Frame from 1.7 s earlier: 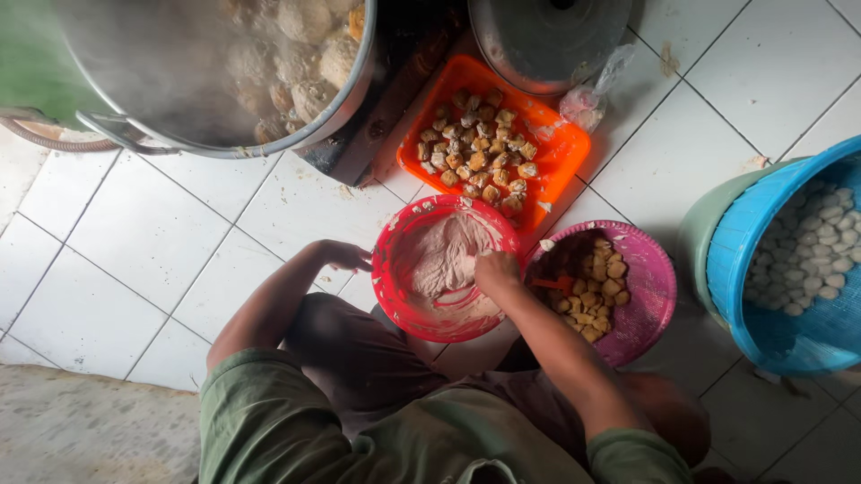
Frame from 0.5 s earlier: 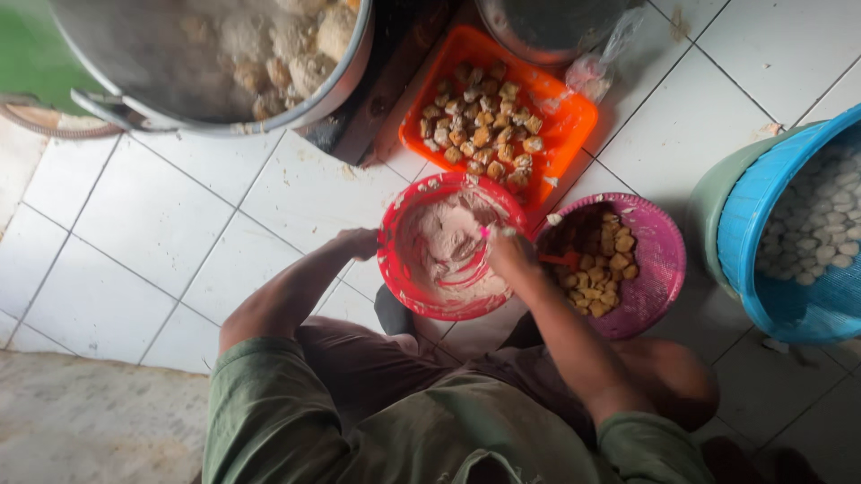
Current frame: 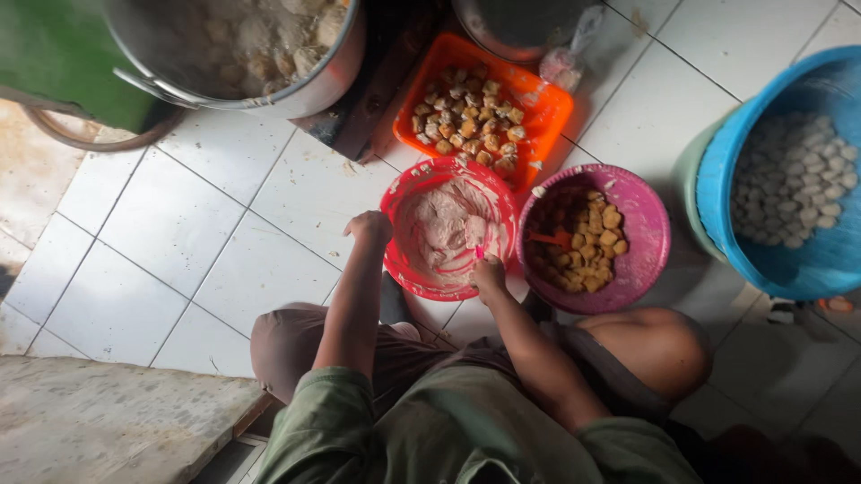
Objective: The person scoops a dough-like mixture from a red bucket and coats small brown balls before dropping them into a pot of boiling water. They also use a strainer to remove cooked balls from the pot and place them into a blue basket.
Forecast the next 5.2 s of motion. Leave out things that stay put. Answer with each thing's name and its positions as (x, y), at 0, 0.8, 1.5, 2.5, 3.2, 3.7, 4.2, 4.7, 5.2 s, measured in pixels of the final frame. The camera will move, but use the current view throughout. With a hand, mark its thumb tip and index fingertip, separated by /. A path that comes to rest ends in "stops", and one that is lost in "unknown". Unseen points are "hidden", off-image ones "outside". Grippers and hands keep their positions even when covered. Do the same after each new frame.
red plastic bowl of dough: (448, 229) (452, 228) (455, 226) (457, 224) stops
pink spatula: (479, 249) (450, 257) (481, 226) (488, 199) (454, 230) (429, 253) (464, 250) (483, 239) (489, 222)
left hand: (384, 227)/(373, 218) (382, 233)/(380, 218) (388, 250)/(387, 247) (390, 253)/(392, 247) stops
right hand: (472, 252)/(464, 251) (460, 253)/(454, 247) (489, 231)/(492, 229) (495, 198)/(507, 202) (505, 213)/(511, 211) (431, 257)/(423, 262) (471, 244)/(472, 240) (495, 247)/(492, 242) (484, 229)/(487, 215)

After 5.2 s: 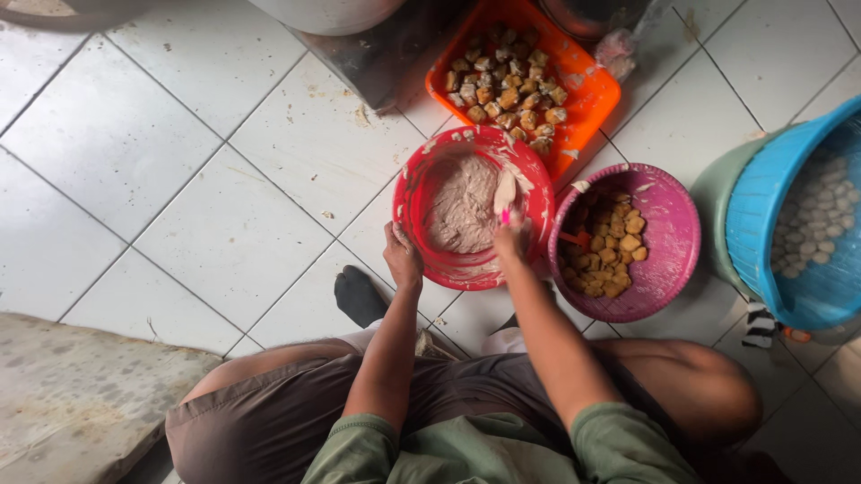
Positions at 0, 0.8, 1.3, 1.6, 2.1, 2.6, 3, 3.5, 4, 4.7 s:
pink spatula: (504, 206) (482, 254) (457, 258) (462, 183) (516, 185) (508, 159) (475, 245) (488, 211) (456, 246) (482, 248)
right hand: (499, 212)/(503, 198) (493, 242)/(496, 241) (457, 256)/(459, 265) (458, 184)/(456, 186) (526, 198)/(528, 200) (523, 165)/(526, 167) (479, 241)/(484, 240) (482, 206)/(479, 210) (459, 240)/(464, 241) (477, 252)/(467, 253)

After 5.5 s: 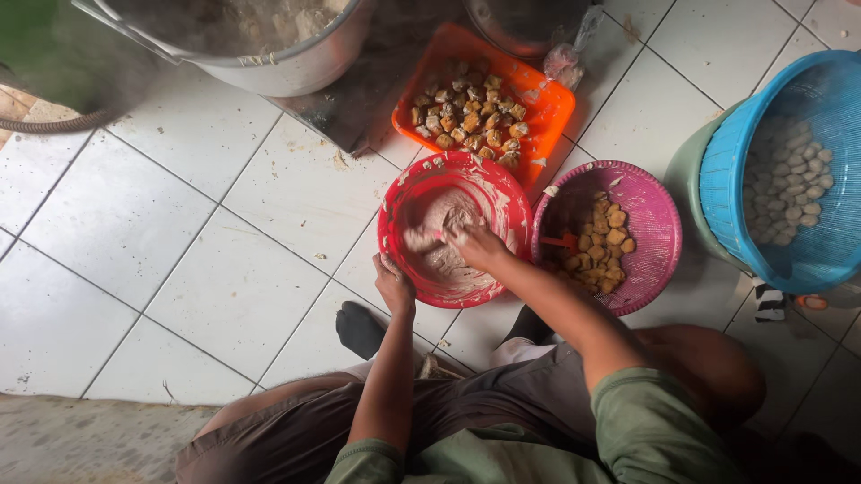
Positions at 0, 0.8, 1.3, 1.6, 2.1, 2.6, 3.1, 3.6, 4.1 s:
pink spatula: (435, 235) (455, 270) (477, 211) (475, 270) (453, 208) (446, 284) (448, 193) (486, 185) (440, 265)
right hand: (459, 241)/(445, 226) (461, 273)/(461, 275) (475, 219)/(470, 215) (487, 269)/(489, 267) (452, 213)/(442, 211) (449, 290)/(449, 299) (444, 179)/(445, 177) (495, 195)/(496, 196) (437, 267)/(438, 270)

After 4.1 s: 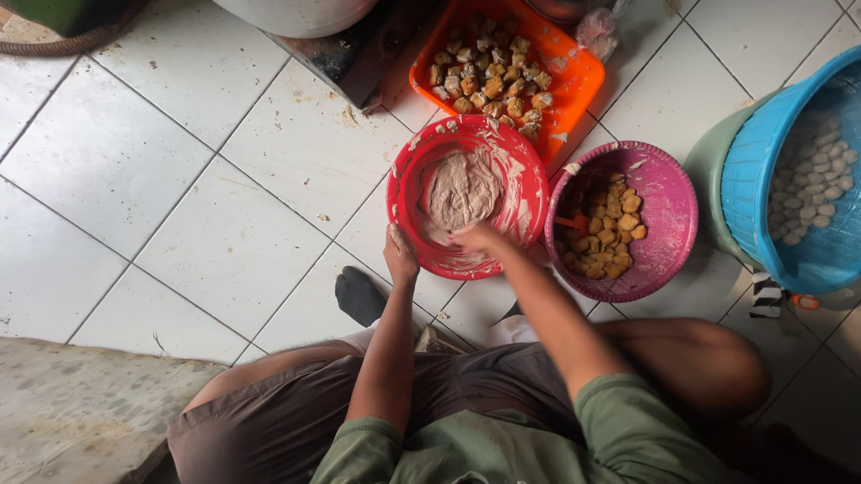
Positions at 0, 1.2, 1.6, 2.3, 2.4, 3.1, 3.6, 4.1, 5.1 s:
red plastic bowl of dough: (467, 196) (467, 196) (468, 197) (458, 188) (454, 186) (453, 185) (454, 185) (457, 188) (460, 189)
pink spatula: (445, 237) (479, 239) (475, 230) (436, 208) (443, 172) (431, 222) (482, 193) (462, 239) (438, 162)
left hand: (392, 220)/(402, 218) (393, 220)/(403, 221) (394, 224)/(405, 225) (377, 174)/(383, 183) (370, 172)/(376, 181) (405, 241)/(405, 238) (387, 215)/(386, 216) (389, 218)/(385, 214) (392, 215)/(384, 203)
right hand: (442, 238)/(443, 241) (481, 246)/(476, 240) (474, 224)/(470, 221) (453, 200)/(444, 200) (457, 169)/(454, 174) (434, 225)/(433, 222) (480, 196)/(472, 189) (461, 231)/(455, 227) (454, 176)/(450, 168)

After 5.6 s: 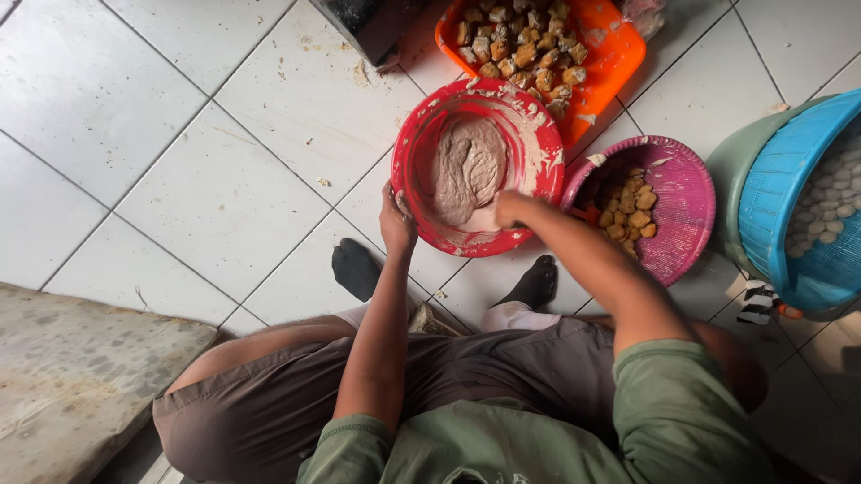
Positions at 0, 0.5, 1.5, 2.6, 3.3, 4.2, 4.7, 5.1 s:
pink spatula: (486, 216) (499, 156) (461, 133) (469, 191) (478, 233) (465, 173) (515, 214) (500, 222)
left hand: (400, 189)/(392, 175) (399, 189)/(392, 174) (403, 188)/(393, 174) (402, 182)/(393, 167) (405, 182)/(393, 168) (404, 179)/(393, 164) (391, 129)/(383, 108) (381, 168)/(369, 154)
right hand: (492, 225)/(498, 226) (493, 121)/(490, 117) (477, 151)/(478, 117) (492, 195)/(480, 188) (483, 239)/(479, 232) (457, 199)/(455, 193) (500, 222)/(497, 216) (508, 234)/(509, 229)

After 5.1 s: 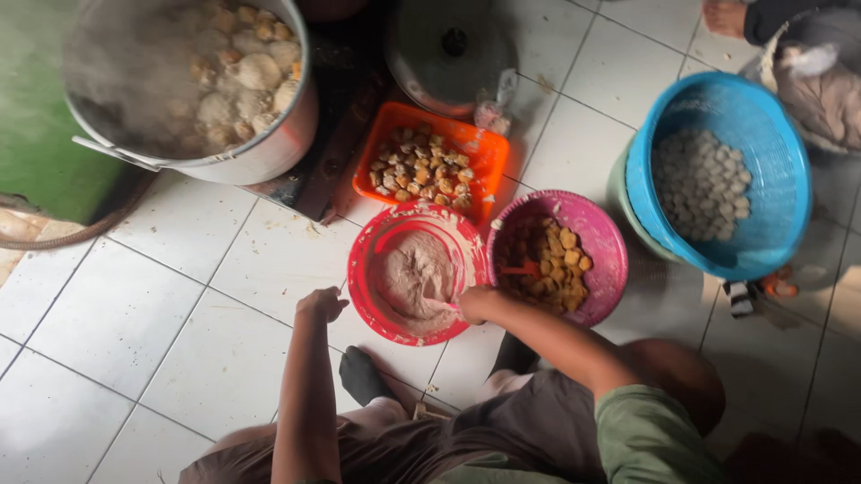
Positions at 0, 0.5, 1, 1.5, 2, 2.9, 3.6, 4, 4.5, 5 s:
pink spatula: (445, 305) (453, 283) stops
wire strainer with wooden handle: hidden hidden outside outside outside (271, 75) (229, 45) (290, 24) (265, 73) (253, 102)
left hand: (348, 299)/(338, 291) (342, 243)/(305, 265) (353, 247)/(298, 293) (362, 250)/(306, 290) (358, 235)/(290, 266) (441, 318)/(440, 279) (434, 316)/(425, 284) (436, 325)/(428, 291) (443, 328)/(436, 296) (433, 325)/(426, 297)
right hand: (473, 316)/(474, 311) (481, 64)/outside outside outside outside (332, 129)/(338, 115) (392, 122)/(359, 83) (384, 85)/(376, 42) (325, 124)/(342, 122) (318, 184)/(320, 176)

